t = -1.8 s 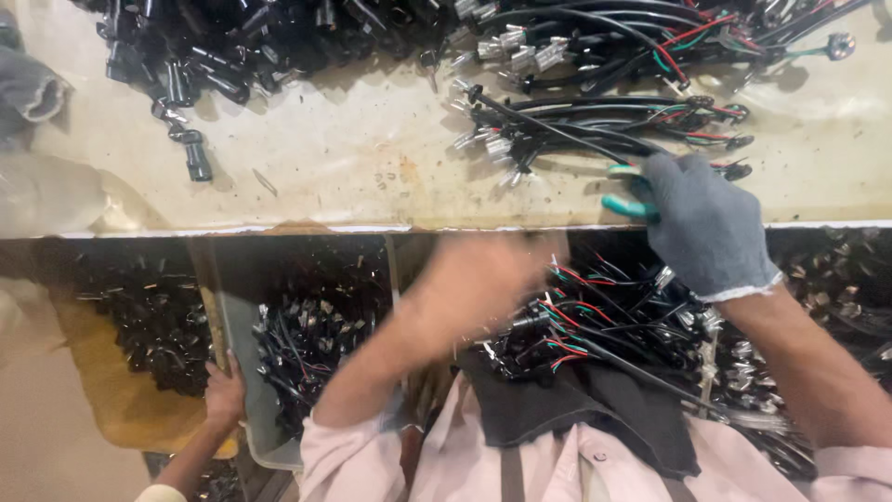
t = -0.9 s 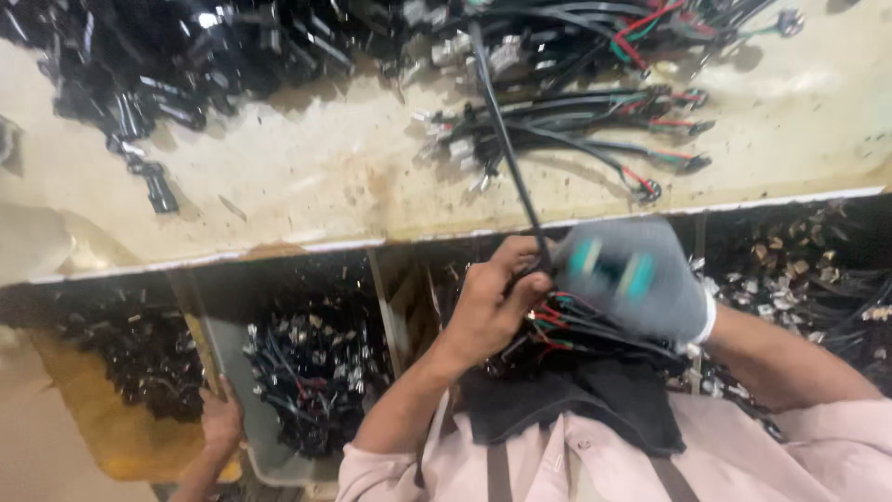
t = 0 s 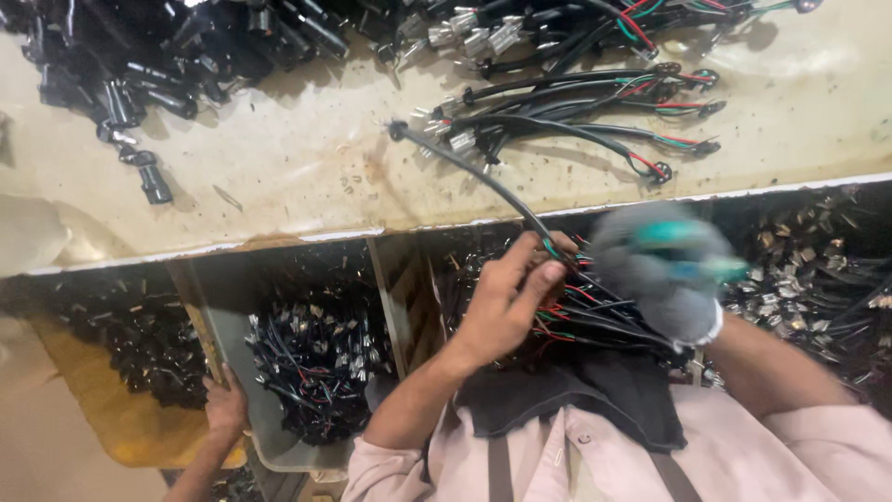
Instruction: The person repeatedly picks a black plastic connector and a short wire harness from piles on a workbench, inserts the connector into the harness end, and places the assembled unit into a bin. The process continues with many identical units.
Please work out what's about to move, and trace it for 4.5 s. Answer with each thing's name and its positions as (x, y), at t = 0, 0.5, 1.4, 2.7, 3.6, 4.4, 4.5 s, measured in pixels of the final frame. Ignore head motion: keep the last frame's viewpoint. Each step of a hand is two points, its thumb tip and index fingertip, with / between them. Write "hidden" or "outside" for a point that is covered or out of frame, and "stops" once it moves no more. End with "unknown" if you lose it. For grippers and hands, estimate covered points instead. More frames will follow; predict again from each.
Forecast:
teal-handled pliers: (672, 248) (620, 269) (638, 175) (603, 294) (631, 146) (666, 179) (627, 192)
short black wire harness: (485, 181) (482, 192) (606, 313) hidden hidden hidden hidden
short black wire harness: (574, 132) (574, 132) (553, 129) (551, 174) hidden hidden hidden
short black wire harness: hidden hidden hidden (602, 131) (565, 132) (578, 117) (562, 126)
black plastic connector: hidden hidden hidden hidden hidden (212, 83) (258, 118)
left hand: (555, 269)/(563, 251) (551, 268)/(554, 245) (519, 288)/(539, 243) (567, 256)/(576, 236) (343, 116)/(276, 61) (247, 92)/(214, 77) (286, 115)/(251, 96)
right hand: (600, 252)/(589, 234) (585, 273)/(581, 240) (627, 183)/(642, 154) (580, 267)/(578, 253) (634, 147)/(643, 102) (666, 182)/(683, 153) (655, 186)/(658, 162)

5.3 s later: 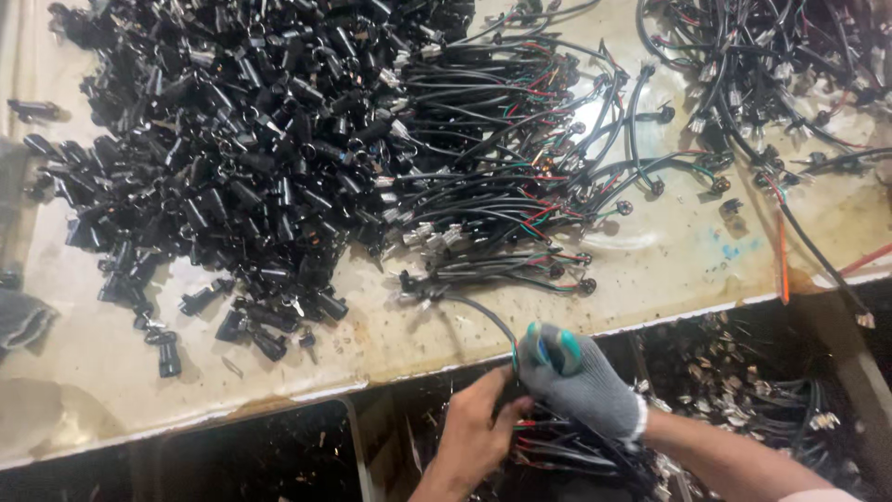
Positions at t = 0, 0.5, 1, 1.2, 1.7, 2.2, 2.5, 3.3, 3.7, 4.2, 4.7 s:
teal-handled pliers: (552, 351) (599, 313) (552, 261) (575, 279) (546, 358) (536, 356) (587, 346) (649, 350) (545, 254) (535, 346) (572, 383)
short black wire harness: (488, 315) (487, 320) (580, 425) hidden hidden hidden hidden hidden hidden hidden hidden
short black wire harness: hidden hidden hidden (498, 278) (473, 321) (465, 329) (473, 312) (458, 343) (588, 448) hidden hidden
short black wire harness: hidden hidden hidden hidden hidden hidden hidden hidden hidden (474, 274) (473, 293)
black plastic connector: (511, 390) (518, 408) hidden hidden hidden hidden hidden hidden hidden hidden hidden
black plastic connector: hidden hidden hidden hidden (325, 330) (473, 381) (492, 385) (508, 409) hidden hidden hidden
black plastic connector: hidden hidden hidden hidden hidden hidden hidden hidden hidden (365, 222) (505, 383)
left hand: (523, 399)/(520, 367) (532, 417)/(522, 373) (506, 454)/(513, 418) (401, 349)/(413, 327) (351, 330)/(331, 308) (484, 374)/(488, 368) (501, 389)/(509, 369) (528, 415)/(523, 385) (508, 449)/(512, 410) (373, 233)/(371, 209) (513, 387)/(521, 369)
right hand: (532, 376)/(532, 370) (560, 337)/(569, 331) (571, 263)/(557, 239) (559, 269)/(555, 251) (566, 340)/(550, 324) (556, 352)/(545, 339) (541, 357)/(536, 332) (566, 366)/(563, 368) (544, 265)/(553, 247) (550, 346)/(548, 334) (551, 388)/(534, 360)

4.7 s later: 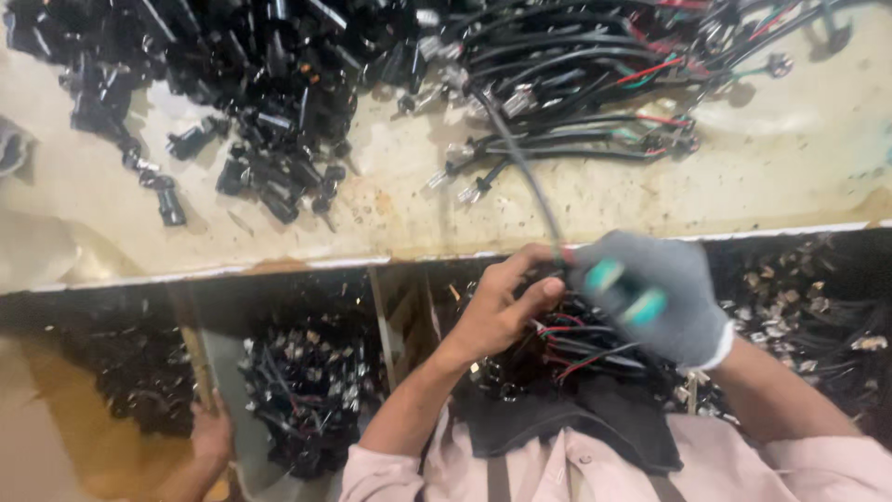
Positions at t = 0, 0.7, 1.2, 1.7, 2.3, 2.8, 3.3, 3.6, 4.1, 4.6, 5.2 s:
teal-handled pliers: (620, 290) (627, 305) (690, 197) (588, 252) (629, 220) (596, 344) (619, 307) (770, 306) (635, 137) (596, 219) (617, 236)
short black wire harness: (523, 167) (482, 222) (525, 231) hidden hidden hidden hidden hidden hidden hidden hidden
short black wire harness: hidden hidden hidden (512, 195) (545, 171) (504, 215) (510, 209) (509, 236) (611, 346) hidden hidden
short black wire harness: hidden hidden hidden (578, 125) (578, 125) (578, 125) (578, 125) (578, 125) (547, 151) (524, 171) (538, 170)
black plastic connector: hidden hidden hidden hidden (419, 122) (539, 291) (542, 298) (549, 322) hidden hidden hidden
left hand: (550, 283)/(562, 263) (544, 299)/(556, 275) (546, 344)/(569, 282) (433, 70)/(411, 42) (457, 136)/(443, 99) (563, 297)/(570, 260) (562, 304)/(561, 274) (570, 335)/(572, 284) (518, 327)/(529, 302) (382, 91)/(351, 67) (409, 151)/(395, 149)
right hand: (593, 290)/(581, 259) (598, 290)/(591, 268) (641, 204)/(640, 187) (610, 236)/(608, 227) (616, 225)/(630, 197) (579, 312)/(574, 298) (593, 285)/(600, 269) (625, 310)/(625, 301) (660, 147)/(663, 129) (608, 227)/(611, 182) (605, 238)/(624, 199)

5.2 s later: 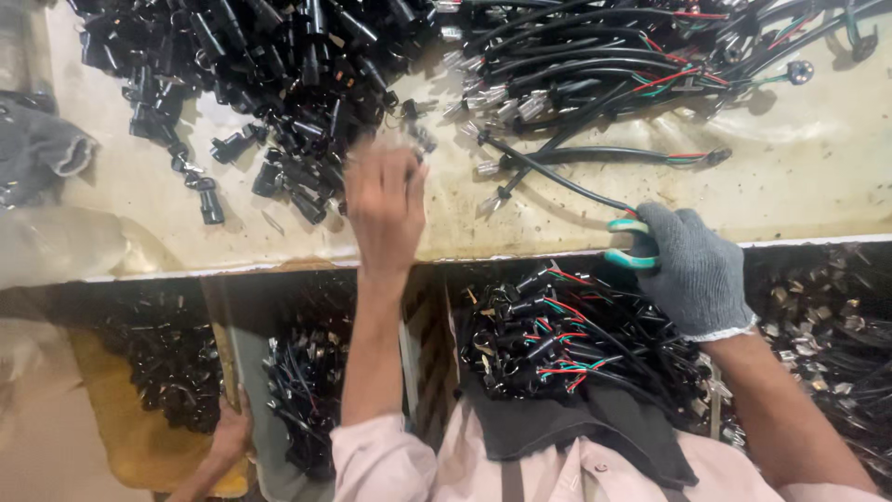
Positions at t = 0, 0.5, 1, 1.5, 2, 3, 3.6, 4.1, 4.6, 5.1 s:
teal-handled pliers: (636, 244) (637, 238) (584, 376) (782, 277) (704, 196) (600, 342) (807, 296) (646, 112) (601, 251) (593, 243)
short black wire harness: (557, 179) (564, 172) (510, 220) (503, 251) (618, 380) hidden hidden hidden hidden hidden
short black wire harness: (610, 153) (610, 153) (610, 153) (610, 153) (594, 153) (510, 228) (516, 247) (608, 374) hidden hidden
black plastic connector: (401, 156) (598, 401) (546, 298) (560, 322) hidden hidden hidden hidden hidden hidden
black plastic connector: hidden hidden hidden hidden hidden (573, 287) (567, 313) hidden hidden hidden
black plastic connector: hidden hidden hidden hidden hidden hidden hidden hidden (370, 161) (449, 198)
left hand: (432, 158)/(419, 156) (585, 437)/(611, 396) (563, 304)/(572, 287) (577, 331)/(575, 270) (414, 85)/(378, 82) (587, 293)/(595, 266) (592, 325)/(598, 288) (440, 240)/(410, 197) (384, 157)/(360, 130) (482, 195)/(455, 178)
right hand: (623, 246)/(643, 207) (626, 237)/(645, 201) (581, 328)/(573, 308) (683, 298)/(677, 301) (704, 207)/(705, 181) (598, 313)/(590, 295) (656, 305)/(658, 285) (666, 119)/(658, 94) (622, 235)/(622, 212) (625, 241)/(620, 217)

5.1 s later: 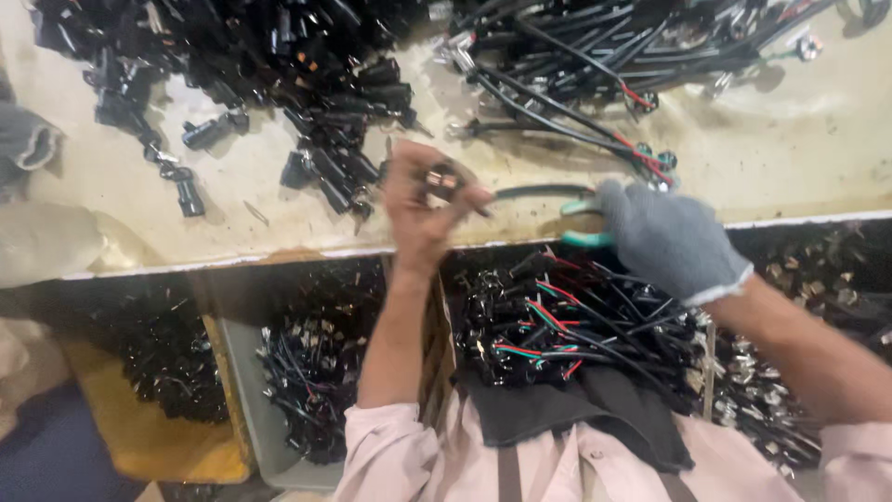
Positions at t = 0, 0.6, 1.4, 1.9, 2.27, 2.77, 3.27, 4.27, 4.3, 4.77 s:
teal-handled pliers: (590, 224) (634, 235) (566, 240) (607, 210) (568, 346) (767, 268) (797, 216) hidden hidden hidden
short black wire harness: (537, 191) (525, 162) (623, 333) hidden hidden hidden hidden hidden hidden hidden
short black wire harness: (551, 131) (551, 131) (513, 124) (529, 140) (483, 182) (505, 217) (519, 214) hidden hidden hidden
black plastic connector: (440, 183) (554, 277) hidden hidden hidden hidden hidden hidden hidden hidden
black plastic connector: hidden hidden hidden (415, 172) (531, 278) (560, 300) (564, 293) hidden hidden hidden
left hand: (475, 179)/(446, 162) (572, 286)/(571, 249) (526, 337)/(548, 300) (437, 182)/(415, 162) (560, 289)/(561, 259) (589, 316)/(576, 280) (604, 320)/(592, 250) (411, 155)/(366, 135) (413, 153)/(367, 136) (402, 126)/(360, 123)
right hand: (622, 221)/(617, 197) (581, 275)/(590, 276) (585, 229)/(588, 210) (610, 220)/(615, 199) (598, 309)/(582, 293) (632, 284)/(622, 255) (641, 244)/(634, 232) unknown

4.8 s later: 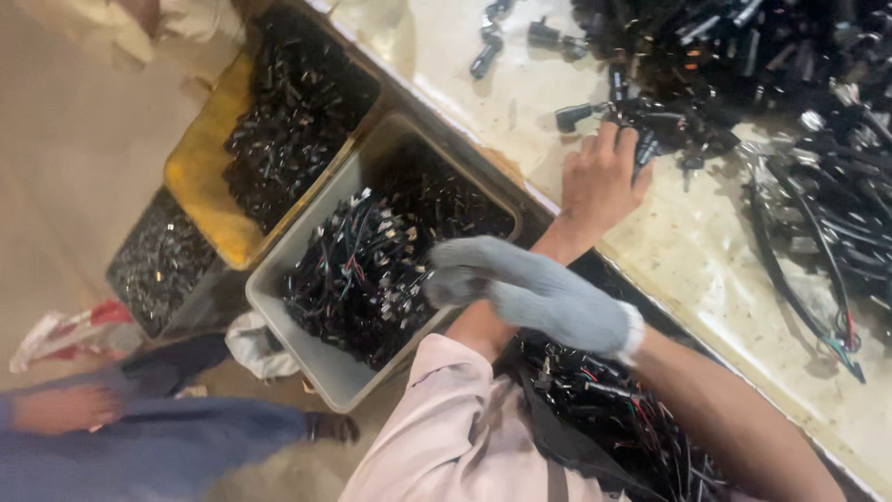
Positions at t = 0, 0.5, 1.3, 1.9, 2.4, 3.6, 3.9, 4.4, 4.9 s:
teal-handled pliers: hidden hidden hidden hidden hidden (857, 374) outside outside outside
short black wire harness: hidden hidden hidden hidden hidden (805, 258) (805, 258) (805, 258) (849, 296)
black plastic connector: hidden hidden hidden hidden hidden (631, 194) (618, 197) (626, 232) (686, 361)
left hand: (655, 165)/(633, 134) (671, 163)/(641, 120) (250, 481)/(355, 446) (415, 370)/(421, 336) (640, 157)/(635, 111) (622, 213)/(629, 183) (620, 205)/(630, 166) (641, 249)/(638, 220) (687, 364)/(703, 365)
right hand: (496, 312)/(442, 263) (344, 317)/(317, 315) (319, 375)/(292, 361) (417, 416)/(422, 388) (380, 428)/(371, 387) (879, 434)/outside (879, 424)/outside (872, 387)/outside (850, 331)/(885, 317)

